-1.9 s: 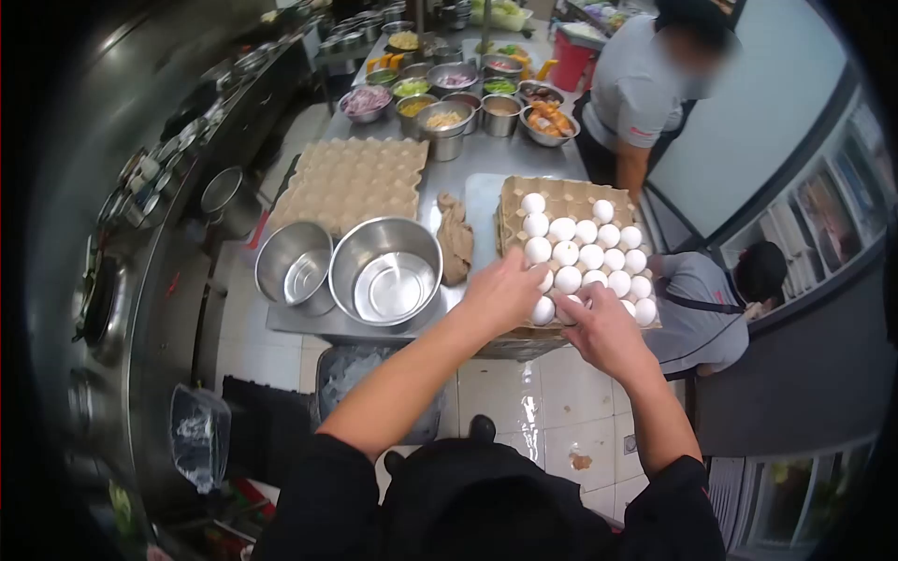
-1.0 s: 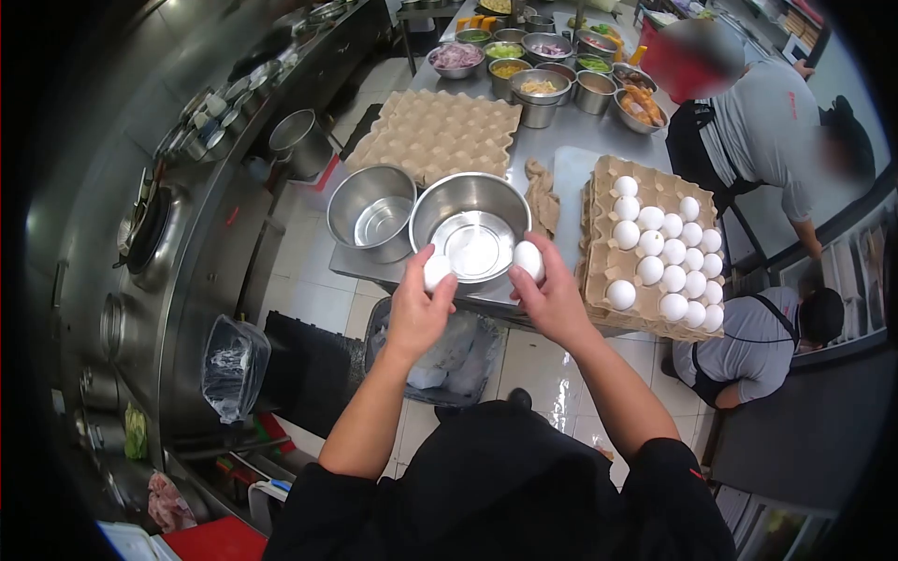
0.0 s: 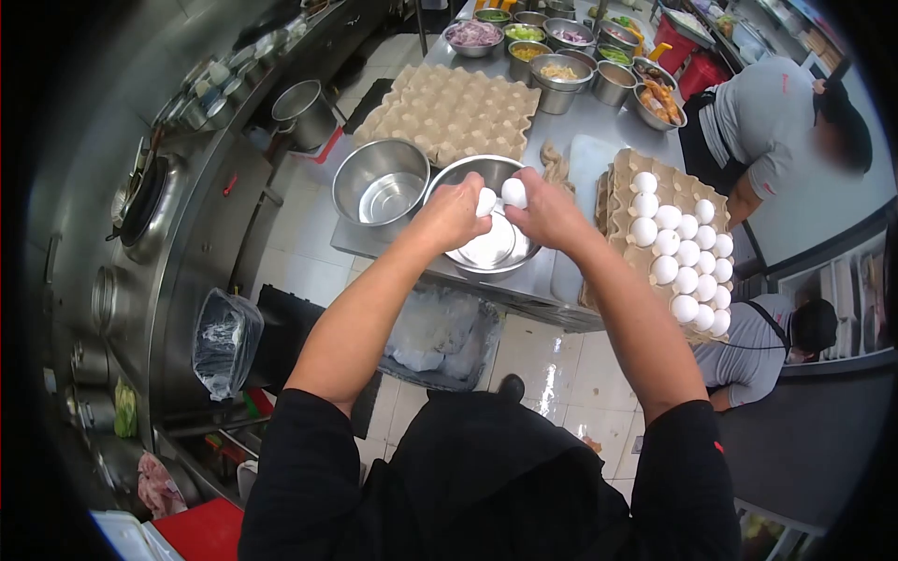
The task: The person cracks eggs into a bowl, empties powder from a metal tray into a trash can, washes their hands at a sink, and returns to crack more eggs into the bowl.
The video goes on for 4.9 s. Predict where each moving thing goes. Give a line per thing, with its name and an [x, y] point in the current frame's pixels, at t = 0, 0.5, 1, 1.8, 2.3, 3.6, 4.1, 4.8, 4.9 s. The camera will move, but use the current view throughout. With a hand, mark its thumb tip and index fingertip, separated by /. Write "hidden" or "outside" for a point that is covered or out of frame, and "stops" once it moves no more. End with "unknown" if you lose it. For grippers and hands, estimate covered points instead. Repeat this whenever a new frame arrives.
white egg: [484, 202] [486, 176] [395, 293] hidden hidden hidden hidden hidden hidden
white egg: [514, 194] [511, 173] [412, 290] hidden hidden hidden hidden hidden hidden
white egg: [636, 292] [636, 292] [636, 292] [648, 293] [475, 255] [438, 232] hidden hidden hidden
white egg: [665, 269] [665, 269] [665, 269] [673, 266] [534, 249] [464, 227] hidden hidden hidden
white egg: [644, 231] [644, 231] [644, 231] [644, 231] [644, 231] [644, 231] [644, 231] [454, 247] [447, 258]
white egg: [666, 243] [666, 243] [666, 243] [666, 243] [666, 243] [666, 243] [641, 240] [585, 234] [553, 239]
left hand: [484, 220]/[471, 196] [494, 194]/[476, 169] [415, 307]/[398, 285] [642, 303]/[654, 274] [486, 266]/[471, 230] [458, 248]/[437, 215] [589, 280]/[599, 239] [467, 255]/[462, 236] [461, 268]/[444, 240]
right hand: [510, 212]/[522, 181] [496, 183]/[519, 169] [402, 312]/[424, 275] [676, 280]/[682, 257] [529, 262]/[536, 221] [450, 252]/[460, 212] [652, 242]/[652, 226] [595, 224]/[572, 214] [552, 241]/[550, 216]

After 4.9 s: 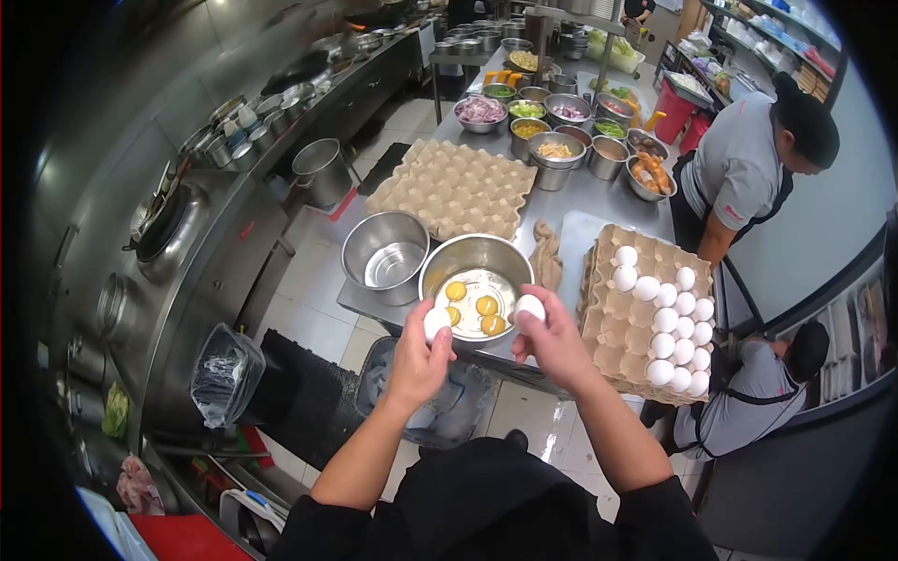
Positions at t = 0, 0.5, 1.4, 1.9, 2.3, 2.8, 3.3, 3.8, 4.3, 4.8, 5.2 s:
white egg: [436, 324] [467, 291] [468, 271] [470, 269] [414, 318] hidden hidden hidden hidden hidden hidden
white egg: [529, 311] [499, 289] [496, 266] [489, 263] [441, 298] hidden hidden hidden hidden hidden hidden
white egg: [624, 278] [624, 278] [624, 278] [624, 278] [624, 278] [624, 278] [630, 280] [445, 322] [454, 295] [472, 280] [472, 270]
white egg: [659, 373] [659, 373] [659, 373] [659, 373] [659, 373] [660, 372] [660, 371] [551, 333] [508, 286] [494, 278] [495, 264]
left hand: [447, 334]/[435, 308] [475, 307]/[467, 277] [475, 283]/[459, 263] [475, 280]/[457, 258] [431, 325]/[408, 301] [563, 390]/[576, 360] [626, 285]/[640, 267] [458, 330]/[451, 307] [468, 308]/[459, 275] [473, 299]/[462, 275] [481, 284]/[463, 265]
right hand: [526, 313]/[528, 291] [493, 307]/[493, 272] [477, 274]/[498, 254] [472, 268]/[480, 252] [420, 311]/[430, 286] [647, 359]/[654, 337] [670, 382]/[672, 358] [553, 331]/[544, 312] [493, 299]/[501, 270] [491, 296]/[499, 265] [480, 273]/[500, 258]

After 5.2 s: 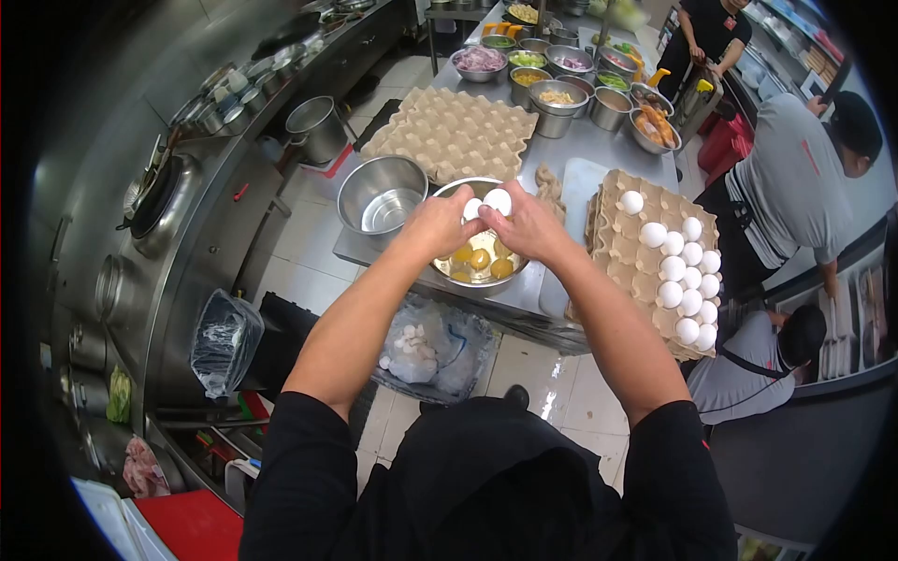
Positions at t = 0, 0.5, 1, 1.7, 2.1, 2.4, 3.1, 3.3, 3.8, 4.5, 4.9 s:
white egg: [473, 210] [398, 285] hidden hidden hidden hidden hidden hidden hidden hidden hidden
white egg: [497, 203] [414, 278] hidden hidden hidden hidden hidden hidden hidden hidden hidden
white egg: [631, 202] [631, 202] [631, 202] [455, 223] [445, 259] [461, 221] [472, 206] [458, 207] hidden hidden hidden
white egg: [654, 234] [654, 234] [650, 234] [576, 244] [527, 257] [503, 221] [494, 201] [479, 202] hidden hidden hidden
white egg: [671, 295] [671, 295] [671, 295] [671, 295] [671, 295] [671, 295] [671, 295] [671, 295] [671, 295] [680, 290] [460, 253]
white egg: [686, 331] [686, 331] [686, 331] [686, 331] [686, 331] [686, 331] [686, 331] [686, 331] [686, 331] [690, 329] [578, 273]
left hand: [482, 224]/[464, 204] [424, 305]/[402, 272] [619, 235]/[629, 204] [468, 223]/[461, 204] [458, 273]/[444, 236] [466, 235]/[464, 201] [476, 219]/[463, 195] [471, 221]/[458, 194] [418, 319]/[408, 277] [678, 299]/[692, 285] [474, 261]/[465, 236]
right hand: [482, 211]/[502, 197] [401, 299]/[415, 267] [652, 241]/[652, 226] [583, 239]/[571, 224] [512, 270]/[526, 235] [496, 238]/[504, 204] [481, 210]/[500, 191] [463, 212]/[481, 190] [437, 294]/[450, 240] [696, 342]/[702, 309] [580, 277]/[577, 250]

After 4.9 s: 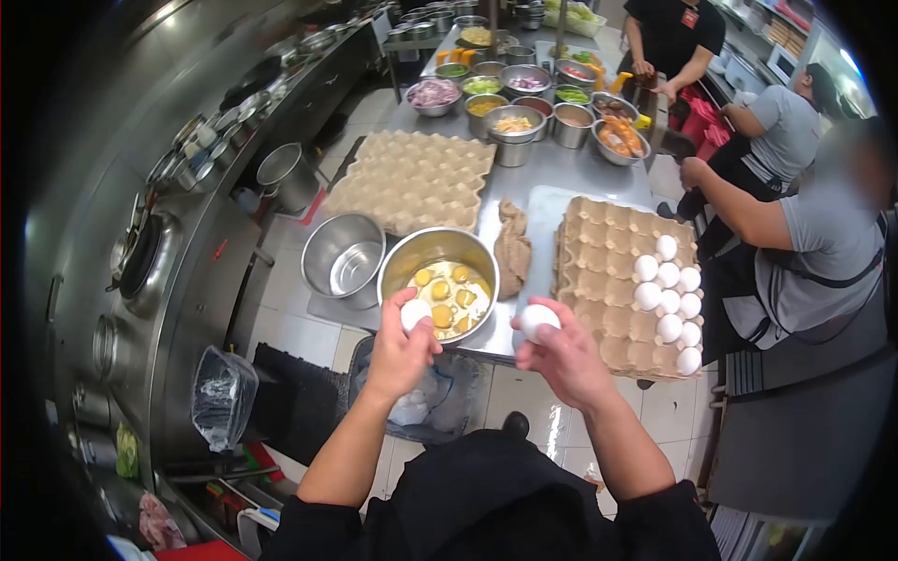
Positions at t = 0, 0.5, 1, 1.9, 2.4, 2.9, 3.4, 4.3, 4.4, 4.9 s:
white egg: [415, 316] [397, 297] [429, 277] [399, 381] hidden hidden hidden hidden hidden hidden
white egg: [539, 323] [476, 299] [446, 279] [417, 387] hidden hidden hidden hidden hidden hidden
white egg: [647, 296] [647, 296] [647, 296] [647, 296] [647, 296] [647, 296] [640, 260] [375, 277] [377, 253] [400, 261]
white egg: [669, 328] [669, 328] [669, 328] [669, 328] [670, 329] [671, 329] [661, 314] [426, 327] [436, 326] [451, 306]
left hand: [428, 325]/[419, 298] [412, 307]/[404, 279] [427, 294]/[416, 272] [394, 399]/[409, 360] [305, 349]/[338, 333] [630, 301]/[645, 283] [635, 257]/[652, 247] [367, 292]/[392, 263] [370, 268]/[396, 247] [392, 279]/[418, 268]
right hand: [535, 332]/[534, 299] [457, 317]/[469, 279] [430, 295]/[444, 264] [389, 399]/[416, 366] [398, 377]/[436, 371] [649, 349]/[679, 341] [658, 336]/[684, 351] [386, 314]/[428, 309] [389, 306]/[435, 308] [409, 302]/[447, 291]

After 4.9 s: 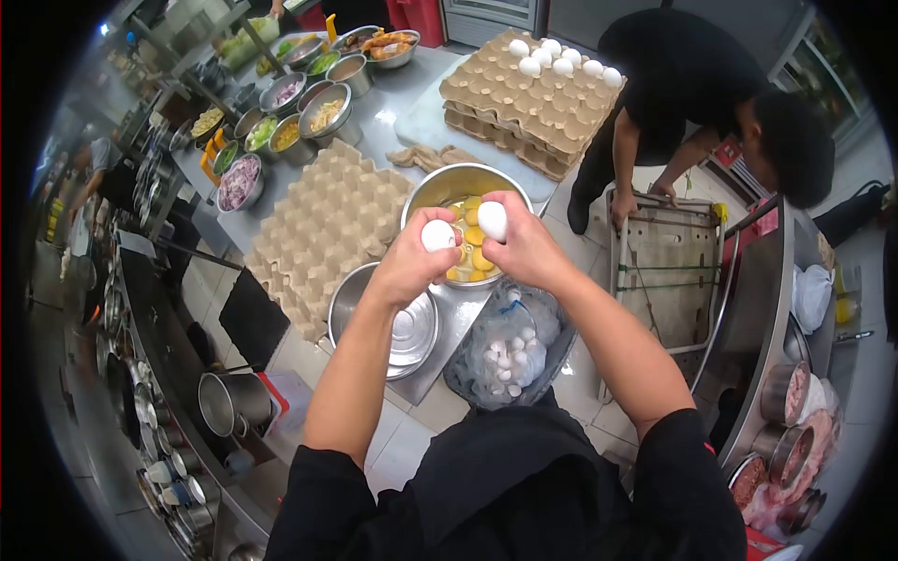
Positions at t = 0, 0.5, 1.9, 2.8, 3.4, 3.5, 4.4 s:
white egg: [438, 236] [448, 217] hidden hidden hidden hidden hidden
white egg: [529, 67] [529, 67] [529, 67] [510, 144] [488, 229] [503, 258] [459, 222]
white egg: [612, 77] [612, 77] [612, 77] [606, 75] [578, 149] [558, 176] [481, 207]
left hand: [456, 249]/[452, 223] [466, 227]/[449, 207] [525, 363]/[491, 337] [541, 66]/[531, 58] [500, 217]/[475, 210] [520, 249]/[484, 248] [478, 230]/[447, 225]
right hand: [487, 241]/[492, 200] [476, 225]/[481, 189] [531, 344]/[518, 306] [604, 81]/[605, 65] [580, 134]/[555, 145] [562, 174]/[534, 174] [488, 226]/[469, 196]

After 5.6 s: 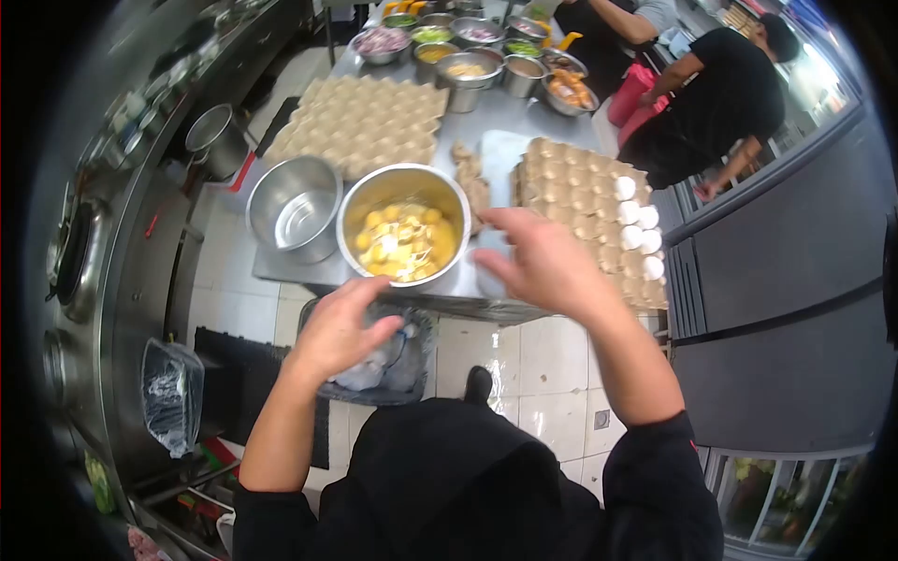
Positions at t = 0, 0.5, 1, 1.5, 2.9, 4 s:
white egg: [631, 237] [556, 241] [429, 250] [370, 249] [297, 280] hidden
white egg: [652, 266] [651, 265] [585, 252] [453, 230] [354, 250] hidden
white egg: [629, 212] [629, 212] [629, 212] [629, 212] [629, 212] [650, 205]
left hand: [395, 324]/[387, 280] [635, 251]/[639, 231] [437, 260]/[422, 230] [389, 257]/[367, 229] [308, 281]/[304, 265] [650, 206]/[652, 192]
right hand: [480, 256]/[492, 222] [661, 281]/[664, 258] [605, 253]/[585, 230] [450, 250]/[449, 210] [337, 288]/[340, 241] [663, 241]/[666, 219]

